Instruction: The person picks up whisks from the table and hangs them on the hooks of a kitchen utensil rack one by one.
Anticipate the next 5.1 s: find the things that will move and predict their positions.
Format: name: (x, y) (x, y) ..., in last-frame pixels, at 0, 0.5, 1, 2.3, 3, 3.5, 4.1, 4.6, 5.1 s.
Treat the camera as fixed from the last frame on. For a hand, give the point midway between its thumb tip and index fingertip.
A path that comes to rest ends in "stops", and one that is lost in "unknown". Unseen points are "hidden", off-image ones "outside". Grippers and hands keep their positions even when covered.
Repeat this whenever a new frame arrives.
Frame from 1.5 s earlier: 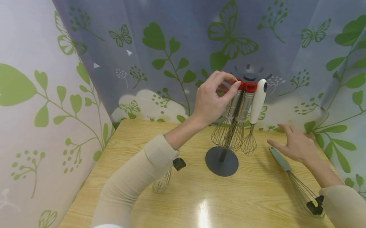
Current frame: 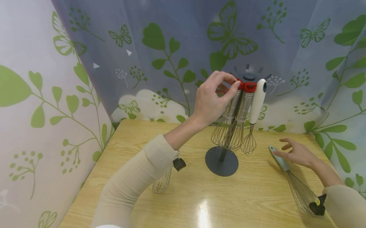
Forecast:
whisk with light blue handle: (286, 168) (286, 168) (286, 168) (287, 167) (284, 161) (283, 158) (280, 154) (278, 149) (276, 143)
right hand: (272, 144) (272, 146) (272, 148) (271, 149) (269, 143) (266, 138) (265, 133) (266, 128) (267, 123)

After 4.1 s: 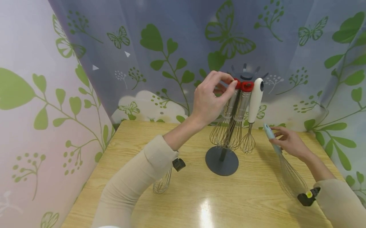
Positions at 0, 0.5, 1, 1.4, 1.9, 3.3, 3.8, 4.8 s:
whisk with light blue handle: (279, 153) (277, 148) (275, 142) (273, 138) (269, 133) (270, 124) (273, 121) (273, 114)
right hand: (264, 132) (265, 127) (266, 122) (265, 117) (263, 112) (267, 103) (270, 99) (269, 92)

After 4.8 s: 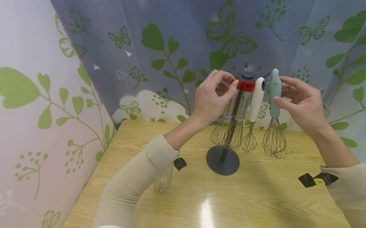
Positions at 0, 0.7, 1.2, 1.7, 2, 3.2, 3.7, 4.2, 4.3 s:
whisk with light blue handle: (274, 113) (276, 112) (275, 111) (272, 112) (270, 113) (264, 112) (262, 112) stops
right hand: (270, 91) (270, 90) (267, 89) (263, 91) (261, 92) (258, 93) stops

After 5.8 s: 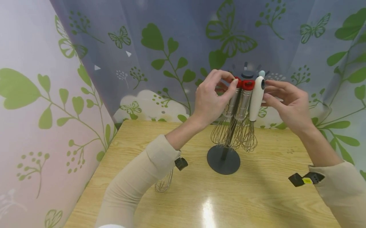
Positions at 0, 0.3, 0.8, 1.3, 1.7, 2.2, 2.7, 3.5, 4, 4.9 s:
left hand: (232, 84) (232, 84) (233, 83) (233, 83) (233, 83) (232, 84) (219, 95) (202, 112) (194, 115) (185, 126)
right hand: (261, 92) (265, 89) (265, 85) (261, 83) stops

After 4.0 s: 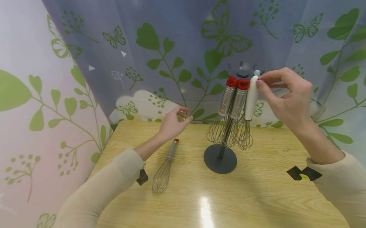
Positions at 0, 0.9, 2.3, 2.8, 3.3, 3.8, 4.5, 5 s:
steel whisk with red cap: (168, 162) (168, 162) (168, 162) (168, 162) (168, 162) (168, 162) (172, 159) (173, 157)
left hand: (190, 114) (182, 126) (172, 141) (174, 143) (174, 144) (177, 145) (179, 142) (180, 138)

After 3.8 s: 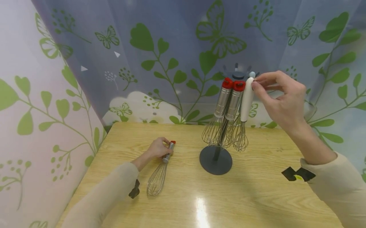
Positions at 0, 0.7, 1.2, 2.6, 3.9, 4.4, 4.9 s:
steel whisk with red cap: (164, 165) (167, 161) (169, 159) (176, 143) (186, 135) (191, 129) (193, 123)
left hand: (172, 146) (174, 143) (176, 140) (182, 124) (193, 115) (197, 110) (200, 104)

